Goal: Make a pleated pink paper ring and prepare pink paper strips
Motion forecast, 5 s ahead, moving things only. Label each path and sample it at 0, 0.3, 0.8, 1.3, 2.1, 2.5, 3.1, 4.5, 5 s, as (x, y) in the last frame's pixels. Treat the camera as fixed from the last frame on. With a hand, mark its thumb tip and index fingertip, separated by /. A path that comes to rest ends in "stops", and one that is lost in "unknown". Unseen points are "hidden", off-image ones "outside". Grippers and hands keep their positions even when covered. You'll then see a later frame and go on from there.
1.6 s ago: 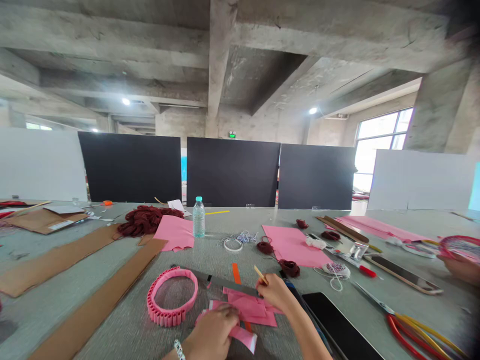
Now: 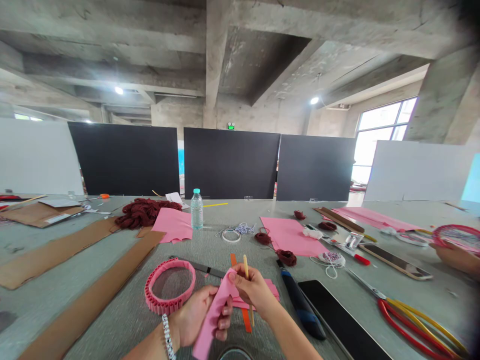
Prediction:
pink paper strip: (215, 312) (225, 306) (221, 297) (221, 317) (205, 325) (204, 327) (204, 325) (214, 290) (217, 263)
thin wooden stick: (249, 288) (250, 288) (244, 292) (245, 296) (245, 294) (244, 294) (242, 294) (245, 304) (253, 286)
left hand: (223, 289)/(229, 305) (223, 288)/(220, 296) (222, 285)/(218, 294) (223, 284)/(221, 294) (225, 290)/(228, 294) (222, 289)/(228, 292) (222, 292)/(228, 297) (202, 265)/(202, 267) (200, 265)/(199, 266)
right hand: (230, 272)/(231, 277) (237, 264)/(232, 262) (224, 279)/(229, 287) (223, 287)/(226, 289) (228, 287)/(223, 291) (229, 285)/(223, 294) (232, 293)/(228, 299) (220, 306)/(222, 304) (236, 266)/(238, 273)

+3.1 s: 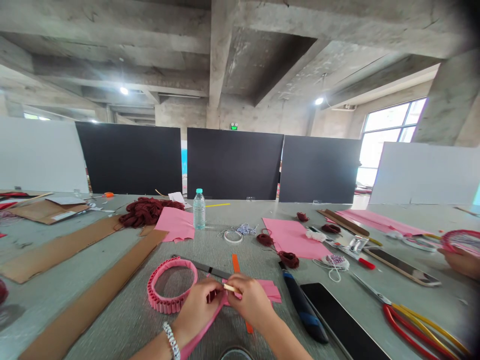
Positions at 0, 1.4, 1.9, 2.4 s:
pink paper strip: (205, 324) (216, 290) (218, 263) (217, 327)
thin wooden stick: (244, 294) (246, 304) (254, 287) (250, 312)
left hand: (223, 291)/(229, 297) (204, 265)/(203, 267) (202, 264)/(201, 265) (227, 288)/(237, 310)
right hand: (233, 293)/(229, 299) (222, 306)/(223, 304) (238, 266)/(240, 274) (229, 309)/(233, 314)

